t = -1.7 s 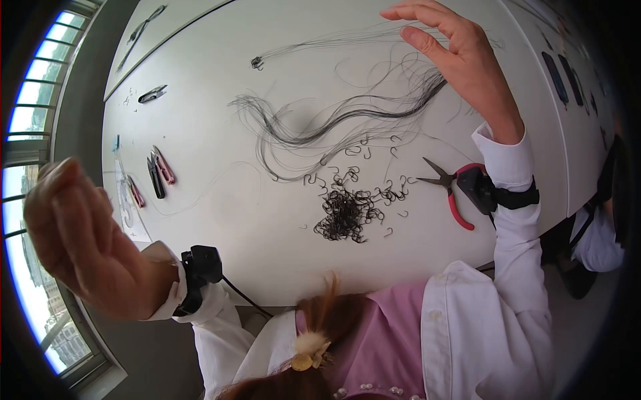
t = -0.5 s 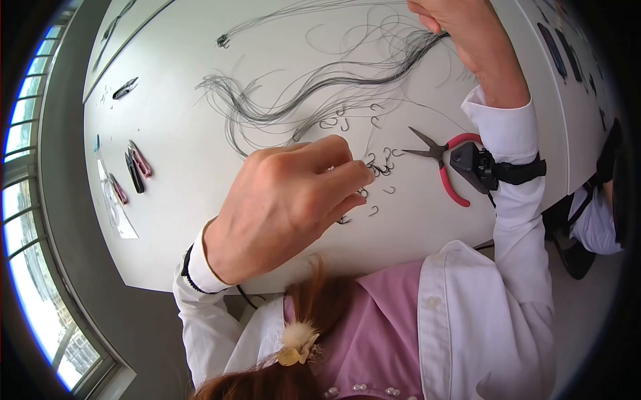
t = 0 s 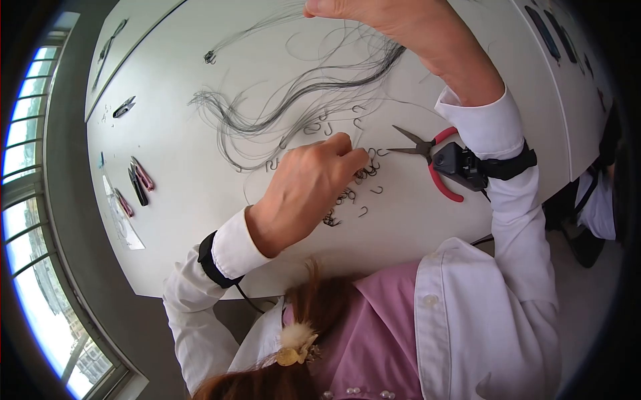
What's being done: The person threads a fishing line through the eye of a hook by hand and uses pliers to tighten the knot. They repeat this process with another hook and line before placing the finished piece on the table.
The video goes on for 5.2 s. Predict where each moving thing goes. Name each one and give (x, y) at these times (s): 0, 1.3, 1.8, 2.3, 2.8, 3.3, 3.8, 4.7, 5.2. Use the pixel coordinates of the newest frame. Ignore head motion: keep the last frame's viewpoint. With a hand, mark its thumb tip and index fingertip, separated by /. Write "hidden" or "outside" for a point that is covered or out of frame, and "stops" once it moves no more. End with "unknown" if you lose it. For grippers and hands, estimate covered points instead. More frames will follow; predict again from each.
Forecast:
small black fishing hook: hidden (329, 167) (329, 165) (327, 168) (247, 120) (279, 130) (263, 119) (249, 116) (255, 134)
single strand of thin dark fishing line: (335, 55) (279, 109) (280, 110) (279, 113) (255, 113) (274, 126) (261, 120) (254, 116) (258, 136)
left hand: (344, 177)/(349, 166) (319, 178)/(317, 146) (317, 173)/(323, 163) (310, 176)/(307, 170) (235, 138)/(228, 138) (276, 147)/(261, 140) (257, 132)/(247, 127) (242, 121)/(243, 127) (240, 120)/(243, 131)
right hand: (311, 3)/(312, 8) (287, 100)/(296, 98) (289, 102)/(296, 103) (292, 103)/(293, 105) (263, 101)/(262, 100) (284, 119)/(278, 120) (276, 117)/(265, 116) (278, 122)/(270, 122) (295, 139)/(285, 132)

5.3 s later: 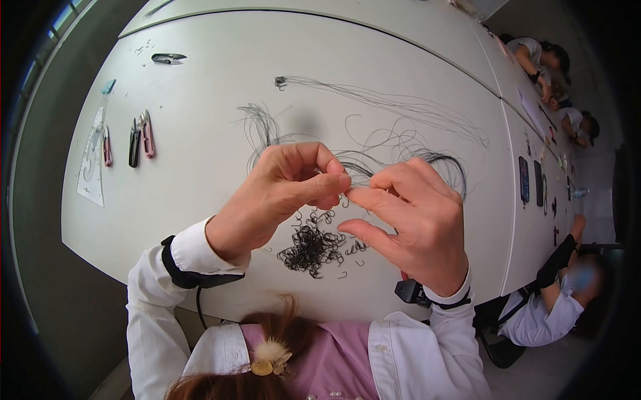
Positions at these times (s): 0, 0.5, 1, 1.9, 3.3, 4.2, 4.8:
small black fishing hook: (356, 199) (359, 216) (360, 225) (365, 203) (358, 206) (336, 158) (345, 175)
single strand of thin dark fishing line: (349, 191) (359, 213) (356, 204) (374, 198) (360, 205) (352, 180) (345, 197)
left hand: (347, 181)/(338, 187) (360, 224)/(353, 230) (358, 230)/(354, 231) (358, 183)/(362, 204) (358, 205)/(346, 214) (329, 155)/(322, 169) (333, 181)/(321, 185)
right hand: (363, 217)/(368, 201) (368, 220)/(367, 202) (362, 216)/(359, 197) (384, 197)/(392, 198) (372, 205)/(377, 201) (372, 194)/(372, 179) (336, 211)/(300, 202)

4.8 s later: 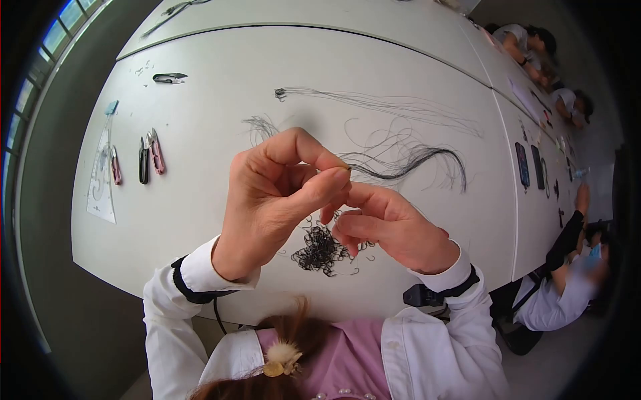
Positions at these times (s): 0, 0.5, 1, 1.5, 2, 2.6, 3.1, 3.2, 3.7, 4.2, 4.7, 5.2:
small black fishing hook: (349, 169) (346, 170) (338, 167) (351, 179) (344, 171) (361, 188) (363, 187) (362, 189) (362, 195) (359, 187) (361, 189) (363, 192)
single strand of thin dark fishing line: (351, 190) (348, 185) (417, 160) (376, 180) (361, 166) (379, 175) (379, 169) (376, 174) (361, 187) (370, 184) (367, 188) (365, 191)
left hand: (339, 175)/(329, 179) (335, 175)/(328, 181) (333, 168)/(325, 177) (335, 187)/(329, 186) (330, 177)/(329, 174) (343, 191)/(342, 190) (353, 191)/(346, 197) (352, 195)/(344, 198) (346, 204)/(344, 201) (338, 194)/(339, 188) (338, 198)/(340, 191) (340, 202)/(345, 193)
right hand: (343, 204)/(310, 200) (352, 174)/(334, 209) (513, 145)/(502, 130) (402, 173)/(409, 161) (388, 164)/(381, 115) (401, 145)/(402, 141) (396, 144)/(396, 139) (393, 152)/(391, 138) (363, 189)/(360, 178) (381, 186)/(383, 175) (380, 189)/(380, 181) (378, 191)/(377, 183)

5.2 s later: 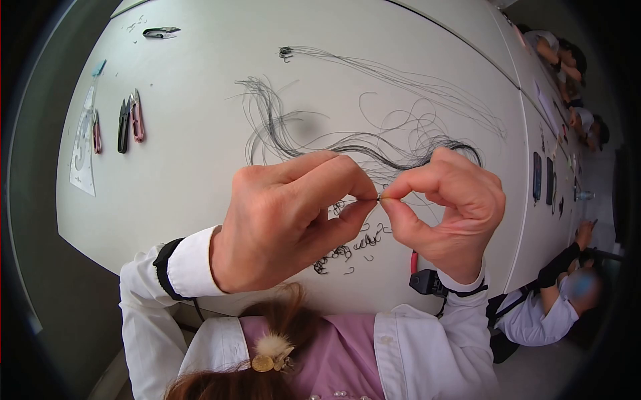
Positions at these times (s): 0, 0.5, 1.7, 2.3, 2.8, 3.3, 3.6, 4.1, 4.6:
small black fishing hook: (378, 199) (376, 198) (375, 194) (370, 193) (383, 234) (357, 181) (379, 221) (384, 232) (378, 226)
single strand of thin dark fishing line: (382, 198) (380, 196) (377, 192) (389, 193) (384, 217) (361, 212) (395, 210) (371, 213) (366, 205)
left hand: (345, 206)/(354, 198) (341, 205)/(355, 198) (347, 204)/(352, 196) (342, 194)/(349, 193) (356, 240)/(354, 240) (319, 187)/(336, 187) (344, 226)/(361, 223) (353, 231)/(376, 227) (354, 231)/(366, 231)
right hand: (397, 199)/(400, 191) (394, 197)/(397, 187) (382, 199)/(388, 194) (393, 210)/(397, 176) (384, 202)/(388, 192) (382, 235)/(392, 222) (408, 205)/(426, 192) (377, 210)/(384, 204) (367, 213)/(368, 199)

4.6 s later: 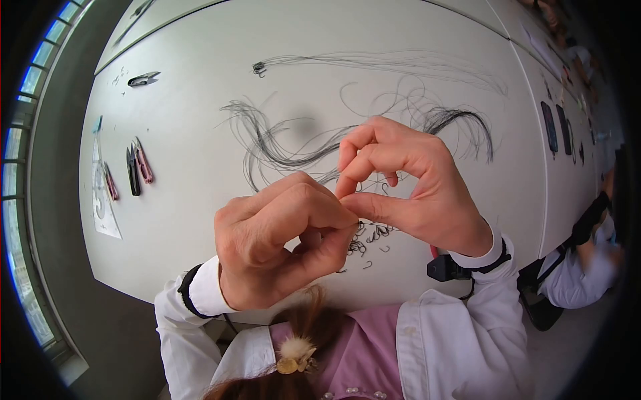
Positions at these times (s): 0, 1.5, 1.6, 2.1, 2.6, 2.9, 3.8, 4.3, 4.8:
small black fishing hook: (358, 222) (354, 206) (357, 206) (342, 201) (317, 180) (312, 180) (338, 200) (360, 216) (340, 201)
single strand of thin dark fishing line: (343, 203) (357, 204) (359, 203) (358, 195) (340, 183) (337, 183) (339, 217) (362, 206) (342, 219)
left hand: (337, 231)/(341, 230) (327, 216)/(326, 212) (328, 219)/(329, 213) (320, 216)/(313, 214) (306, 188)/(291, 193) (302, 189)/(287, 189) (309, 219)/(309, 214) (326, 228)/(328, 229) (318, 221)/(313, 218)
right hand: (348, 211)/(346, 196) (368, 212)/(373, 204) (373, 211)/(377, 204) (358, 210)/(348, 183) (329, 227)/(321, 219) (320, 225)/(311, 220) (350, 241)/(327, 227) (396, 217)/(374, 197) (381, 240)/(360, 234)

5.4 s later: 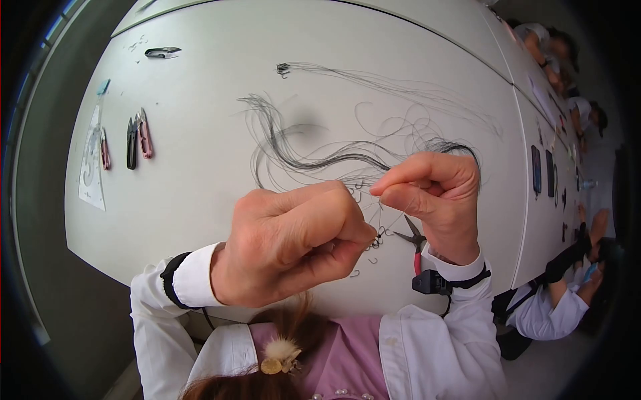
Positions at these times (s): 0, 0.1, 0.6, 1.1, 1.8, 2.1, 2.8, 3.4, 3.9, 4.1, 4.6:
small black fishing hook: (378, 235) (379, 241) (378, 241) (362, 210) (360, 207) (367, 233) (367, 234) (367, 242) (375, 259) (367, 239) (344, 199)
single strand of thin dark fishing line: (379, 212) (381, 215) (364, 219) (357, 224) (362, 224) (370, 214) (387, 237) (387, 232) (366, 234) (358, 230) (355, 212)
left hand: (346, 241)/(349, 243) (347, 244)/(351, 246) (348, 243)/(349, 247) (332, 223)/(337, 221) (334, 218)/(333, 217) (341, 239)/(332, 238) (337, 242)/(334, 242) (340, 246)/(335, 249) (350, 262)/(345, 266) (337, 244)/(332, 247) (316, 211)/(316, 214)
right hand: (378, 195)/(377, 186) (381, 194)/(380, 185) (362, 219)/(361, 213) (355, 241)/(355, 231) (396, 250)/(385, 231) (373, 202)/(369, 191) (412, 250)/(411, 234) (409, 231)/(411, 218) (363, 229)/(362, 222) (344, 246)/(332, 240) (337, 242)/(330, 230)

